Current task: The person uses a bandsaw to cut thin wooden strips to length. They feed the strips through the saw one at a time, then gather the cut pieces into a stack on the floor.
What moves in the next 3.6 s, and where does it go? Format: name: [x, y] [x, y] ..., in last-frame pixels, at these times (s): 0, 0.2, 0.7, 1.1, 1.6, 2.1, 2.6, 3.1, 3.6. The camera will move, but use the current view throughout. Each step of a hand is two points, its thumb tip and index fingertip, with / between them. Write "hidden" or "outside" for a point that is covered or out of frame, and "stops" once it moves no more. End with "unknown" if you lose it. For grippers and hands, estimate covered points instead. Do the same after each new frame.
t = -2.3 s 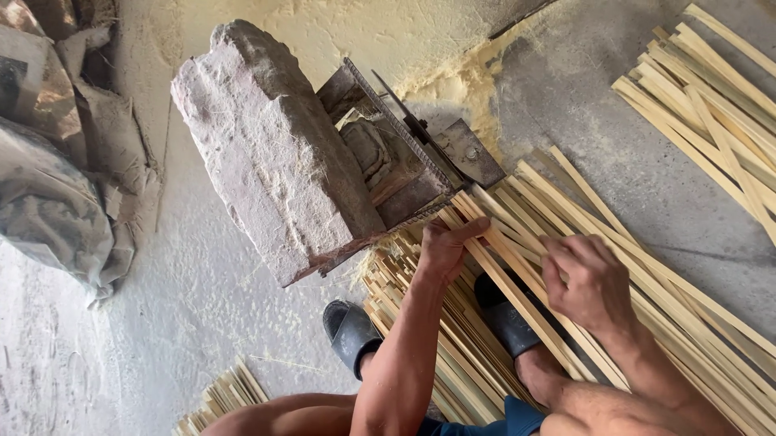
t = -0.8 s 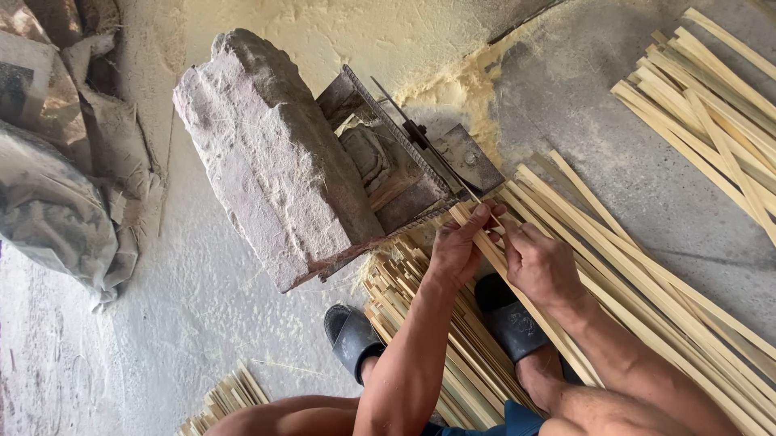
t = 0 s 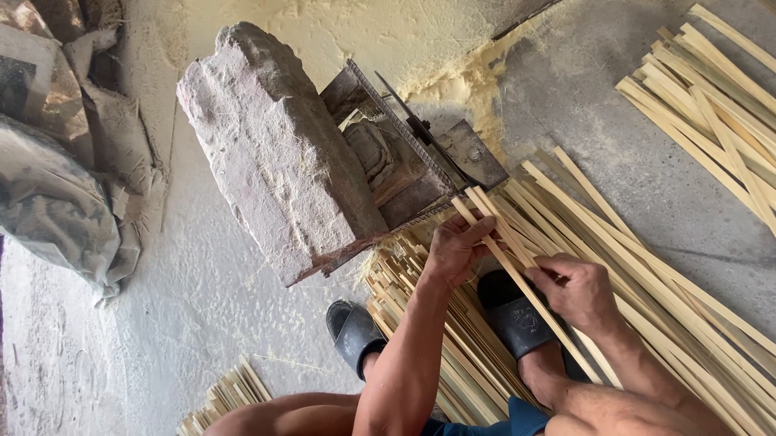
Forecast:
small bunch of wooden strips: [533, 291] [530, 292] [523, 292] [531, 297] [536, 295] [547, 275] [544, 267] hidden hidden
large bundle of wooden strips: [643, 297] [643, 297] [643, 297] [643, 297] [643, 297] [643, 297] [643, 297] [647, 311] [707, 366]
left hand: [488, 220]/[492, 216] [485, 219]/[488, 216] [482, 221]/[486, 219] [485, 219]/[488, 218] [486, 225]/[493, 216] [491, 212]/[503, 209] [496, 206]/[510, 203] [511, 250]/[502, 246] [523, 258]/[517, 252]
right hand: [533, 271]/[534, 264] [529, 269]/[535, 259] [505, 231]/[506, 214] [541, 254]/[544, 235] [511, 236]/[510, 225] [537, 269]/[540, 256] [524, 244]/[522, 232] [592, 333]/[658, 263] [629, 344]/[650, 315]

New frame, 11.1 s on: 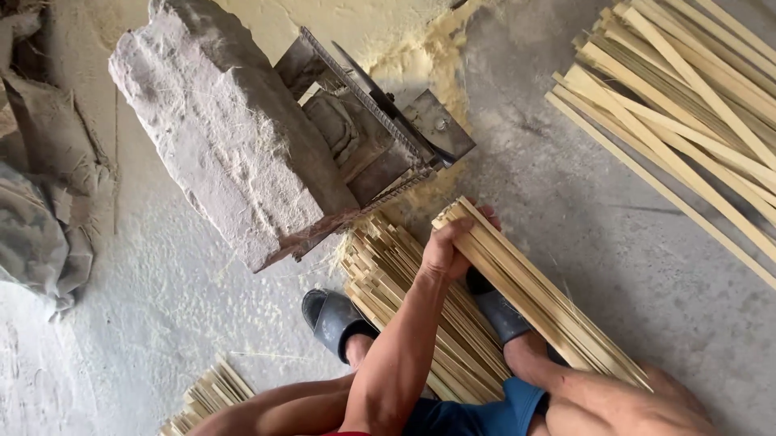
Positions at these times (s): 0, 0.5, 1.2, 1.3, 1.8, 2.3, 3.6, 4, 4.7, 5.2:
large bundle of wooden strips: [540, 303] [510, 289] [499, 278] [497, 280] [501, 281] [500, 279] [502, 281] [508, 280] stops
greenish wooden strip: hidden [558, 260] [518, 238] [516, 241] [625, 247] stops
pale wooden strip: hidden hidden hidden hidden [541, 252] [533, 249] [612, 282] [612, 282] [612, 282] hidden
left hand: [469, 221]/[477, 199] [444, 216]/[456, 210] [436, 205]/[440, 198] [438, 204]/[440, 197] [437, 208]/[440, 202] [440, 201]/[442, 196] stops

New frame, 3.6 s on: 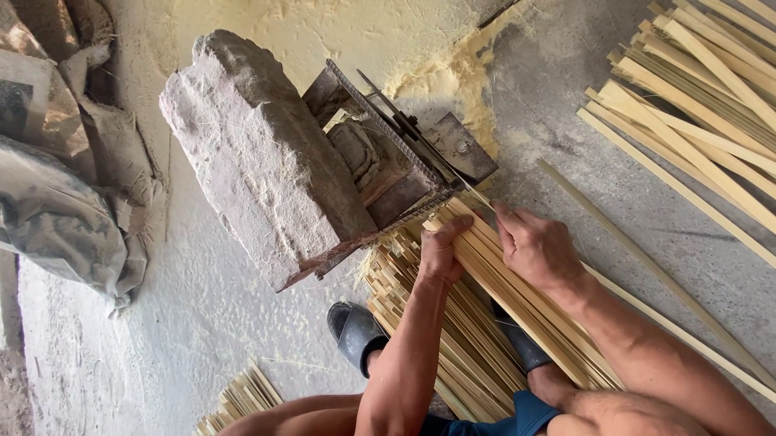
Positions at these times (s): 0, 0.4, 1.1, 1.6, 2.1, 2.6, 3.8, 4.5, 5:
right hand: [501, 225]/[499, 206] [536, 265]/[537, 246] [516, 231]/[511, 219] [541, 252]/[551, 229] [501, 222]/[501, 206] [534, 255]/[543, 234] [539, 252]/[536, 236] [530, 247]/[531, 225] [503, 226]/[502, 211]

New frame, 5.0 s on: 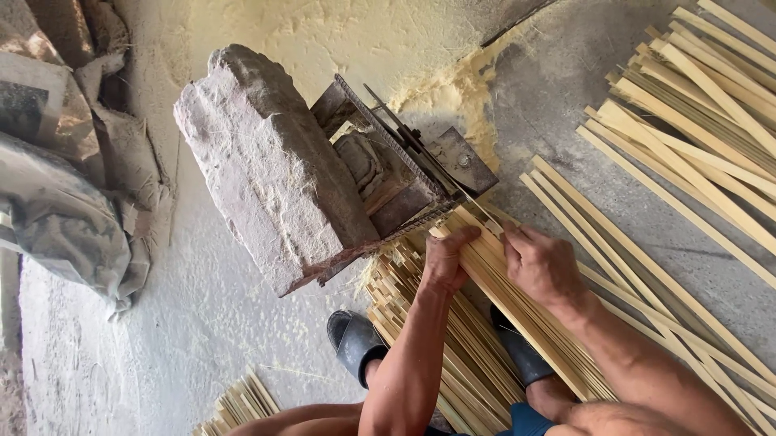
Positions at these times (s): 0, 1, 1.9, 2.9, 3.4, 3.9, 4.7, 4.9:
large bundle of wooden strips: [527, 309] [529, 313] [529, 312] [535, 312] [526, 307] [534, 316] [519, 324] [534, 317]
left hand: [476, 231]/[477, 224] [474, 231]/[476, 224] [473, 230]/[476, 224] [478, 227]/[481, 223] [479, 233]/[480, 226] [481, 233]/[485, 224] [439, 254]/[455, 232] [468, 236]/[475, 224]
right hand: [505, 240]/[504, 226] [518, 245]/[515, 234] [519, 248]/[516, 231] [542, 272]/[545, 251] [504, 237]/[504, 226] [532, 269]/[532, 255] [609, 243]/[593, 218] [557, 259]/[551, 244]

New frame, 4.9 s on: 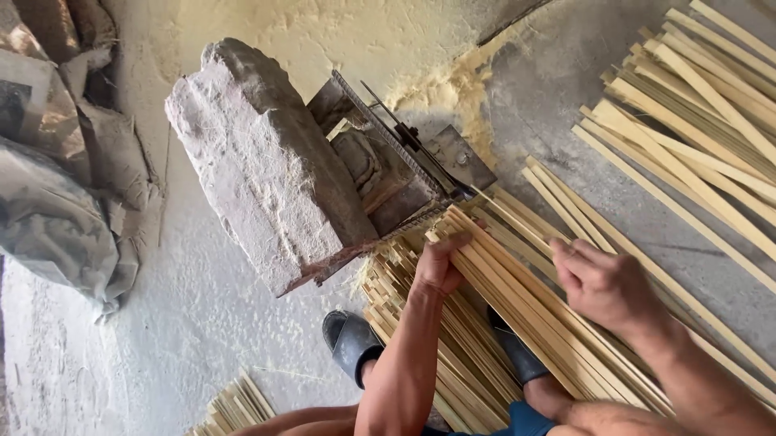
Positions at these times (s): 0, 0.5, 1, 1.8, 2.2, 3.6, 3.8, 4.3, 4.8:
right hand: [560, 254]/[553, 239] [517, 247]/[513, 223] [544, 260]/[544, 239] [543, 255]/[545, 235] [506, 238]/[503, 222] [513, 241]/[508, 224] [539, 275]/[539, 252] [504, 233]/[503, 227] [539, 274]/[539, 247]

